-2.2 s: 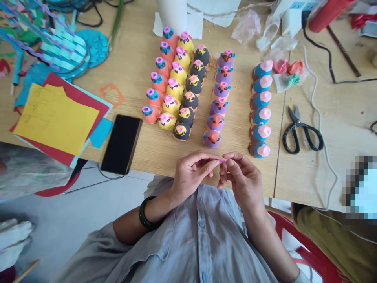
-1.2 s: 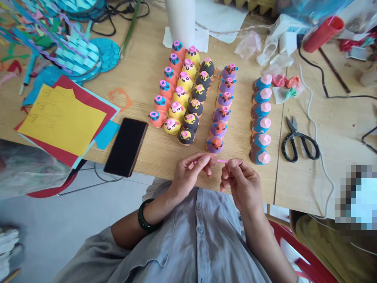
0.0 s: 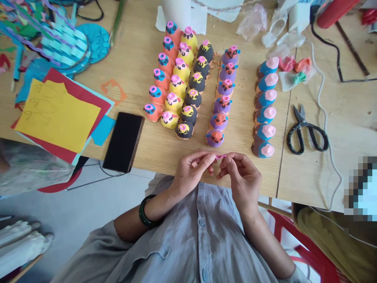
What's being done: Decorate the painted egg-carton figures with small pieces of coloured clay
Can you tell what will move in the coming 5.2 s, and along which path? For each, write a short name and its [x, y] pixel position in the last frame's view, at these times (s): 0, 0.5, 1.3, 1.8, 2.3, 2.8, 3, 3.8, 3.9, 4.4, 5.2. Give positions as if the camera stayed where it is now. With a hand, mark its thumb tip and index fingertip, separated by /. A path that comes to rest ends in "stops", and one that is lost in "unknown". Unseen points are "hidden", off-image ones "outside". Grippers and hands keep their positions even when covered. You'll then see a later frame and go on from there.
left hand: [218, 154]/[222, 158] [216, 157]/[220, 169] [219, 157]/[219, 167] [220, 160]/[223, 167] [222, 161]/[219, 162] [222, 162]/[220, 160] [219, 161]/[219, 162] [217, 160]/[219, 160] [216, 160]/[220, 157] [217, 159]/[219, 159] [214, 153]/[215, 160]
right hand: [225, 156]/[224, 159] [225, 164]/[218, 157] [223, 161]/[218, 155] [223, 162]/[222, 159] [224, 161]/[222, 157] [223, 160]/[223, 162] [221, 162]/[220, 162] [218, 161]/[220, 161] stops

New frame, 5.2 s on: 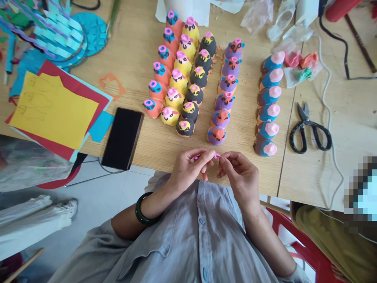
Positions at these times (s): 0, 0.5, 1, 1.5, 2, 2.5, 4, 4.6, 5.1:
small pink clay piece: [217, 156] [232, 122] [225, 117] stops
small pink clay piece: [196, 158] [192, 156] hidden hidden hidden hidden hidden [240, 137] [230, 147]
left hand: [216, 151]/[217, 159] [208, 149]/[215, 149] [208, 152]/[215, 150] stops
right hand: [219, 157]/[220, 160] [234, 121]/[235, 126] [225, 114]/[227, 118] [228, 115]/[227, 117] [236, 123]/[230, 109] [238, 139]/[231, 130] [252, 123]/[250, 123] [246, 130]/[236, 152] [238, 142]/[230, 157]

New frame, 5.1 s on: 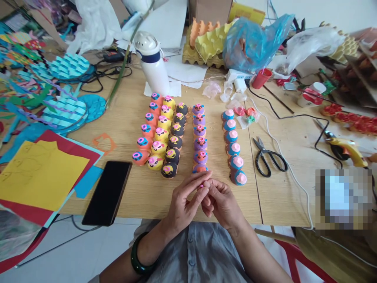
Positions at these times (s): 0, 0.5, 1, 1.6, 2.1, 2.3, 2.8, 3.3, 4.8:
small pink clay piece: [202, 186] [193, 182] [185, 178] [187, 180] [189, 182] [190, 182] hidden hidden [199, 186]
left hand: [206, 188]/[213, 173] [190, 179]/[200, 178] [185, 171]/[196, 172] [181, 172]/[205, 167] [181, 174]/[210, 171] [182, 173]/[210, 171] [185, 174]/[209, 171] [183, 176]/[207, 173] [200, 189]/[204, 182]
right hand: [206, 181]/[204, 194] [210, 181]/[202, 192] [214, 183]/[208, 177] [189, 195]/[187, 175] [192, 196]/[189, 178] [193, 195]/[187, 177] [198, 188]/[193, 170] [194, 191]/[189, 173] [203, 186]/[196, 196]

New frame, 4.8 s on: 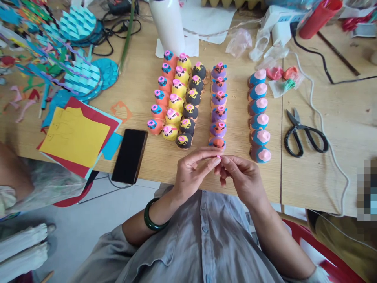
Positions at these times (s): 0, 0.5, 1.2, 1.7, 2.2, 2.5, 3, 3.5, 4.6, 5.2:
left hand: [219, 160]/[224, 153] [219, 160]/[222, 150] [214, 155]/[220, 153] [214, 154]/[220, 153] [219, 159]/[222, 155] [219, 160]/[223, 157] [219, 159]/[224, 157] [222, 162]/[225, 163] [217, 163]/[226, 154] [217, 162]/[222, 153]
right hand: [222, 157]/[214, 167] [221, 159]/[219, 163] [221, 159]/[218, 163] [221, 159]/[220, 159] [222, 159]/[222, 157] [224, 161]/[220, 157] [224, 162]/[221, 156] [223, 164]/[218, 153] [222, 158]/[220, 164] [222, 160]/[220, 163]

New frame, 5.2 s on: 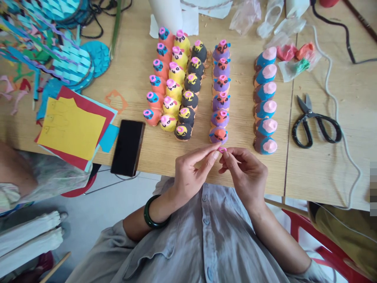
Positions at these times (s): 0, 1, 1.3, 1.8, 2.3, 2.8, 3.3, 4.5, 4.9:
small pink clay piece: [222, 149] [220, 151] [218, 150] [219, 150] [219, 149] [220, 141] [219, 131] stops
left hand: [217, 154]/[224, 144] [218, 153]/[222, 148] [214, 148]/[220, 142] [218, 152]/[222, 150] [217, 149]/[220, 149] [219, 142]/[219, 141] [216, 133]/[220, 127] [222, 128]/[219, 131] [223, 130]/[221, 131]
right hand: [223, 151]/[221, 155] [218, 154]/[216, 157] [219, 152]/[217, 156] [220, 151]/[220, 152] [221, 149]/[220, 154] [219, 144]/[221, 145] [225, 133]/[225, 136] [234, 142]/[222, 131] [238, 144]/[227, 133]

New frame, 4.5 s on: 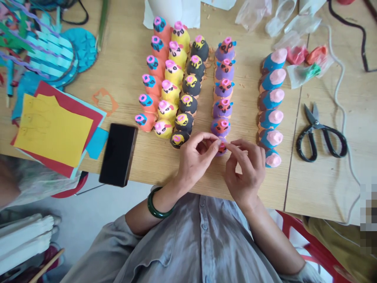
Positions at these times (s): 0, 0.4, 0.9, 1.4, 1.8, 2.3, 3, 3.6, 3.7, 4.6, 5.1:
blue egg-carton strip with pink tops: [272, 106] [272, 106] [275, 113] [255, 106] stops
green clay in clear plastic bag: [306, 73] [306, 73] [306, 73] [306, 73] [306, 76] [326, 80] [267, 109] [271, 93] [268, 103] [264, 105] [261, 108]
left hand: [222, 140]/[219, 143] [224, 142]/[221, 142] [225, 152]/[225, 132] [227, 152]/[231, 133] [269, 172]/[285, 172] [271, 175]/[288, 177] [286, 91]/[264, 101] [280, 104]/[264, 112] [282, 109]/[269, 116] [270, 111]/[261, 120] [273, 121]/[263, 132]
right hand: [235, 155]/[222, 143] [239, 158]/[228, 147] [259, 154]/[286, 135] [284, 127]/[294, 109] [316, 83]/[312, 59] [330, 72]/[323, 69] [281, 112]/[268, 106] [287, 115]/[277, 103] [277, 117]/[271, 108] [269, 114]/[264, 114] [287, 106]/[278, 111]

